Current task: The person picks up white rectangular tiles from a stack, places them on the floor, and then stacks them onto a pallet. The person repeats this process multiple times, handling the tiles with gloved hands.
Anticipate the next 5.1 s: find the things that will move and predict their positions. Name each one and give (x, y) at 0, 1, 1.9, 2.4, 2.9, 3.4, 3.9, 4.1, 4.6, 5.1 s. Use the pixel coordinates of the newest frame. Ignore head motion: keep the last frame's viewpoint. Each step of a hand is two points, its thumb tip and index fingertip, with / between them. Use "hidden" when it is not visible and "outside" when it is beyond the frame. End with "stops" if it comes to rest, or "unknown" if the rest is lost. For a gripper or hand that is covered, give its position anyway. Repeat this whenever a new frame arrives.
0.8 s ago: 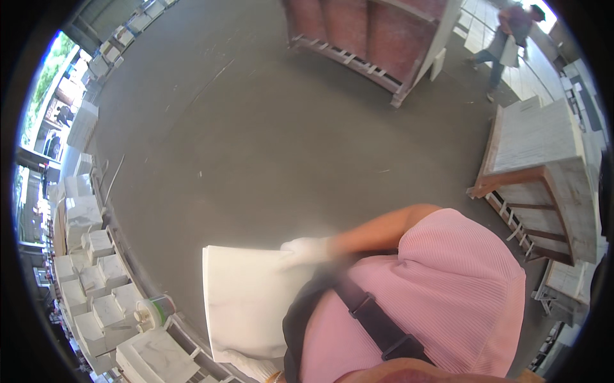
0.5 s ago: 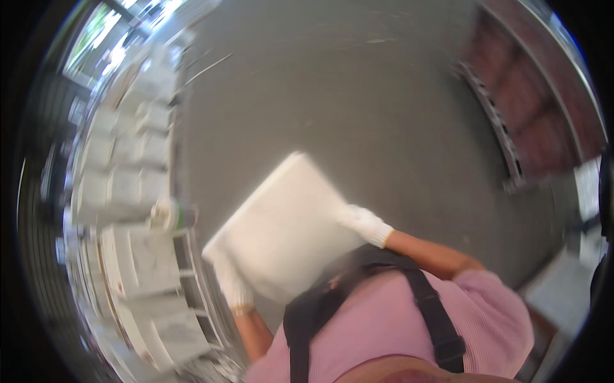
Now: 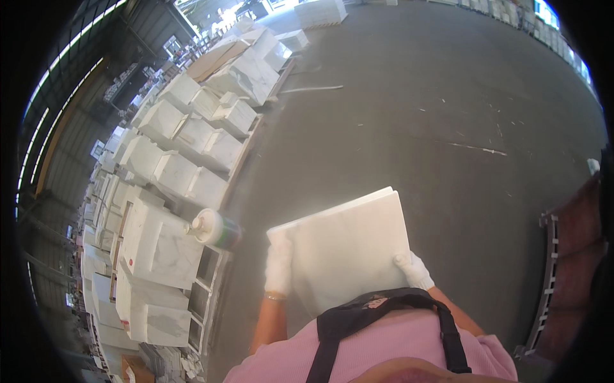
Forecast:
small stack of white marble tiles: (343, 257) (336, 78) (336, 31) (328, 21) (323, 14) (315, 11) (310, 8) (310, 6) (299, 7) (286, 11)
left hand: (285, 241)/(278, 241) (306, 66)/(300, 76) (315, 22)/(313, 29) (310, 16)/(309, 21) (307, 9)/(307, 14) (302, 8)/(301, 13) (299, 3)/(299, 7) (299, 3)/(298, 6) (290, 5)/(290, 8) (278, 9)/(279, 12)
right hand: (395, 257)/(393, 253) (367, 79)/(368, 85) (355, 32)/(357, 38) (343, 20)/(345, 26) (337, 13)/(338, 18) (327, 8)/(328, 13) (325, 7)/(326, 10) (322, 5)/(323, 8) (309, 5)/(310, 8) (293, 9)/(294, 12)

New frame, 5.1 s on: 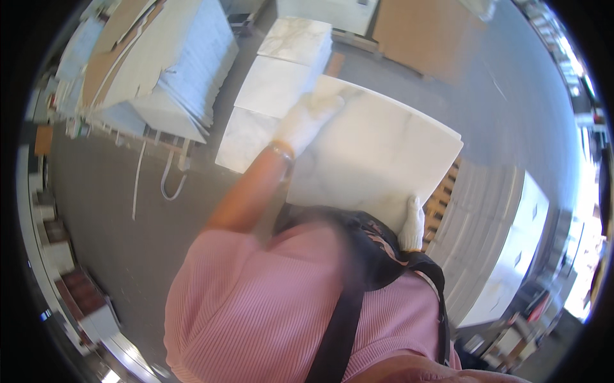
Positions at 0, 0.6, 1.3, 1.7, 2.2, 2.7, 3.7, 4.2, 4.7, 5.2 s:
small stack of white marble tiles: (367, 153) (346, 98) (312, 96) (284, 88) (277, 91) stops
left hand: (339, 101)/(332, 103) (295, 75)/(290, 87) (263, 103)/(270, 122) (246, 102)/(253, 121) (243, 105)/(245, 123) (273, 123)/(273, 134) (250, 76)/(245, 79) (248, 83)/(244, 84) (242, 111)/(236, 123) (244, 108)/(239, 120)
right hand: (414, 197)/(405, 192) (401, 87)/(392, 94) (333, 72)/(342, 82) (296, 62)/(305, 68) (288, 64)/(297, 70) (293, 71)/(297, 73) (313, 72)/(319, 83) (315, 82)/(318, 88) (298, 69)/(299, 64) (301, 69)/(302, 65)

